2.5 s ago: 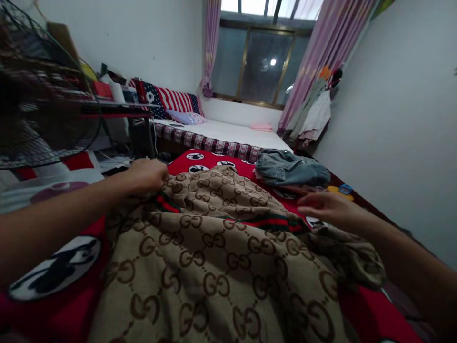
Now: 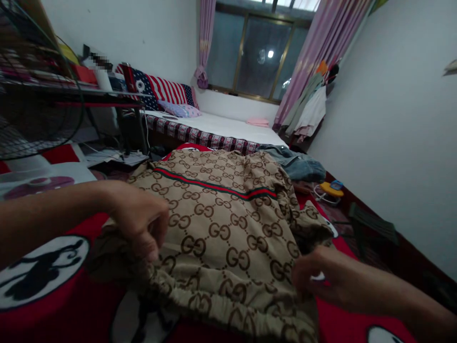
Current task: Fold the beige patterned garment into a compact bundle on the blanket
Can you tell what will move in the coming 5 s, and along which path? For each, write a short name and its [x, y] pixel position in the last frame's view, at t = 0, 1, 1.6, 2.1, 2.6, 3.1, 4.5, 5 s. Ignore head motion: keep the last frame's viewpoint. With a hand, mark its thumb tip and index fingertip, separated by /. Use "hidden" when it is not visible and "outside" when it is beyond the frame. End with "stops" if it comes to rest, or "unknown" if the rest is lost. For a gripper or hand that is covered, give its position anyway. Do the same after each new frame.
beige patterned jacket: [218, 224] [222, 220] [220, 223] [206, 218] [206, 218] [215, 228] [230, 221] [230, 209]
left hand: [160, 247]/[160, 238] [236, 229]/[241, 213] [199, 200]/[190, 187] unknown
right hand: [304, 284]/[297, 294] [306, 215]/[298, 214] [265, 214]/[261, 198] [231, 213]/[229, 210] [230, 214]/[228, 212] [232, 216]/[228, 214] [247, 191]/[246, 185] [235, 169]/[231, 168]

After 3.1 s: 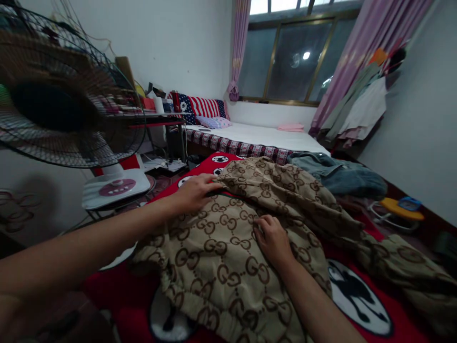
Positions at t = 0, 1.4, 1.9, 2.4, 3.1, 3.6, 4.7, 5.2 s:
beige patterned jacket: [239, 236] [256, 232] [256, 219] [253, 212] [256, 217] [258, 228] [262, 232] [265, 232]
left hand: [211, 201]/[222, 189] [243, 195]/[246, 189] [247, 209]/[242, 195] [248, 208]/[242, 195] [248, 209]/[245, 195] [246, 206]/[243, 195] [252, 205]/[245, 196] [251, 203]/[246, 199]
right hand: [258, 227]/[253, 224] [275, 202]/[275, 195] [263, 178]/[258, 177] [234, 170]/[236, 167] [246, 171]/[245, 168] [255, 195]/[251, 187] [272, 236]/[266, 230] [354, 207]/[359, 204]

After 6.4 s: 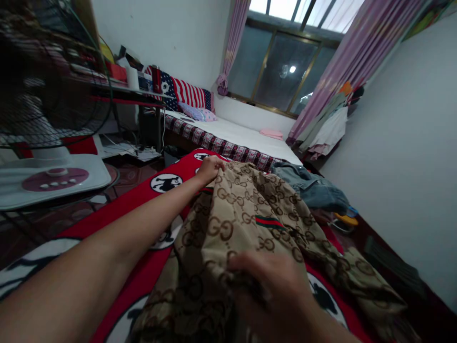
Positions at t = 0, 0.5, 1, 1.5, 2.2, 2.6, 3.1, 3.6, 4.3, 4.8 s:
beige patterned jacket: [243, 233] [242, 232] [238, 224] [238, 219] [236, 218] [238, 218] [238, 225] [233, 228] [238, 232] [244, 236]
left hand: [218, 170]/[225, 172] [223, 173]/[219, 180] [224, 188]/[225, 185] [215, 181]/[219, 183] [225, 194]/[230, 198] [223, 192]/[229, 192] [208, 185]/[214, 181] [209, 177]/[216, 176] [239, 201]/[241, 190] [236, 214]/[235, 200]
right hand: [234, 293]/[227, 279] [199, 246]/[198, 230] [241, 181]/[239, 182] [242, 164]/[241, 169] [227, 178]/[220, 176] [225, 174]/[222, 174] [222, 180]/[221, 177] [214, 253]/[210, 223] outside/[187, 276] [326, 255]/[337, 243]

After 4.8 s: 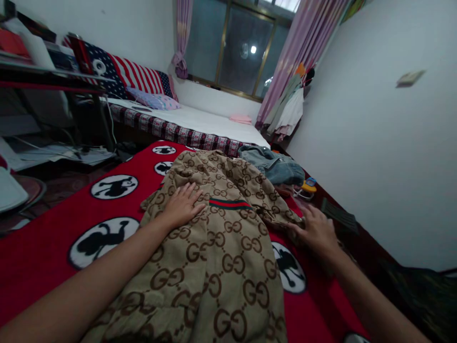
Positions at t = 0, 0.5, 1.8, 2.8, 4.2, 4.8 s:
beige patterned jacket: [214, 224] [208, 224] [196, 242] [187, 218] [192, 212] [184, 227]
left hand: [204, 204]/[202, 190] [202, 199]/[206, 190] [197, 192]/[204, 187] [217, 214]/[218, 199] [219, 216]/[219, 199] [204, 203]/[207, 203]
right hand: [288, 223]/[296, 210] [312, 197]/[312, 195] [260, 311]/[258, 261] [192, 276]/[183, 265] [212, 173]/[212, 163] [202, 188]/[201, 182]

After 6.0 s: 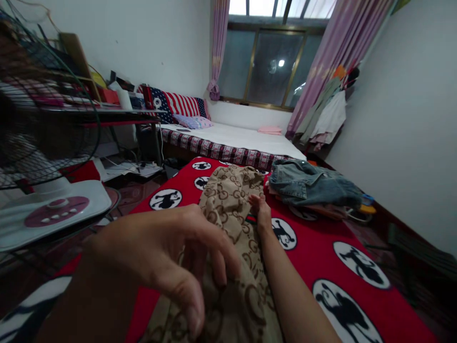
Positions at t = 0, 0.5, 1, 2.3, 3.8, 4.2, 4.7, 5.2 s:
beige patterned jacket: [228, 229] [224, 235] [230, 234] [234, 233] [230, 239] [232, 237] [230, 228] [230, 222]
left hand: [226, 261]/[219, 246] [219, 193]/[210, 200] [247, 207]/[250, 212] [230, 211]/[228, 198] [226, 204]/[227, 198] [238, 218]/[239, 218] [211, 187]/[215, 184] [218, 195]/[221, 192]
right hand: [263, 194]/[249, 195] [259, 194]/[252, 198] [253, 187]/[234, 192] [255, 196]/[249, 190] [222, 280]/[220, 245] [240, 240]/[235, 242] [231, 235]/[228, 226] [231, 235]/[229, 225]

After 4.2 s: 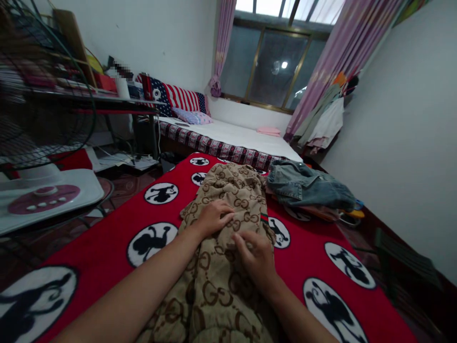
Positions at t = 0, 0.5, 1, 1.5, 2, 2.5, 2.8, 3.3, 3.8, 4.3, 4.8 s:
beige patterned jacket: [227, 233] [225, 225] [226, 219] [227, 219] [227, 220] [226, 225] [227, 233] [227, 237] [237, 178] [233, 199] [232, 241]
left hand: [234, 215]/[235, 216] [209, 183]/[213, 180] [215, 191]/[218, 188] [217, 178]/[219, 177] [241, 212]/[247, 207] [232, 205]/[239, 199] [194, 224]/[210, 222] [173, 276]/[208, 271] [210, 165]/[206, 167] [209, 205]/[204, 194] [222, 210]/[228, 197]
right hand: [236, 236]/[230, 239] [226, 232]/[224, 223] [227, 231]/[225, 221] [227, 231]/[225, 219] [229, 229]/[227, 225] [239, 228]/[232, 224] [256, 240]/[246, 232] [264, 289]/[245, 265] [274, 181]/[268, 187] [262, 235]/[266, 213] [267, 236]/[267, 224]

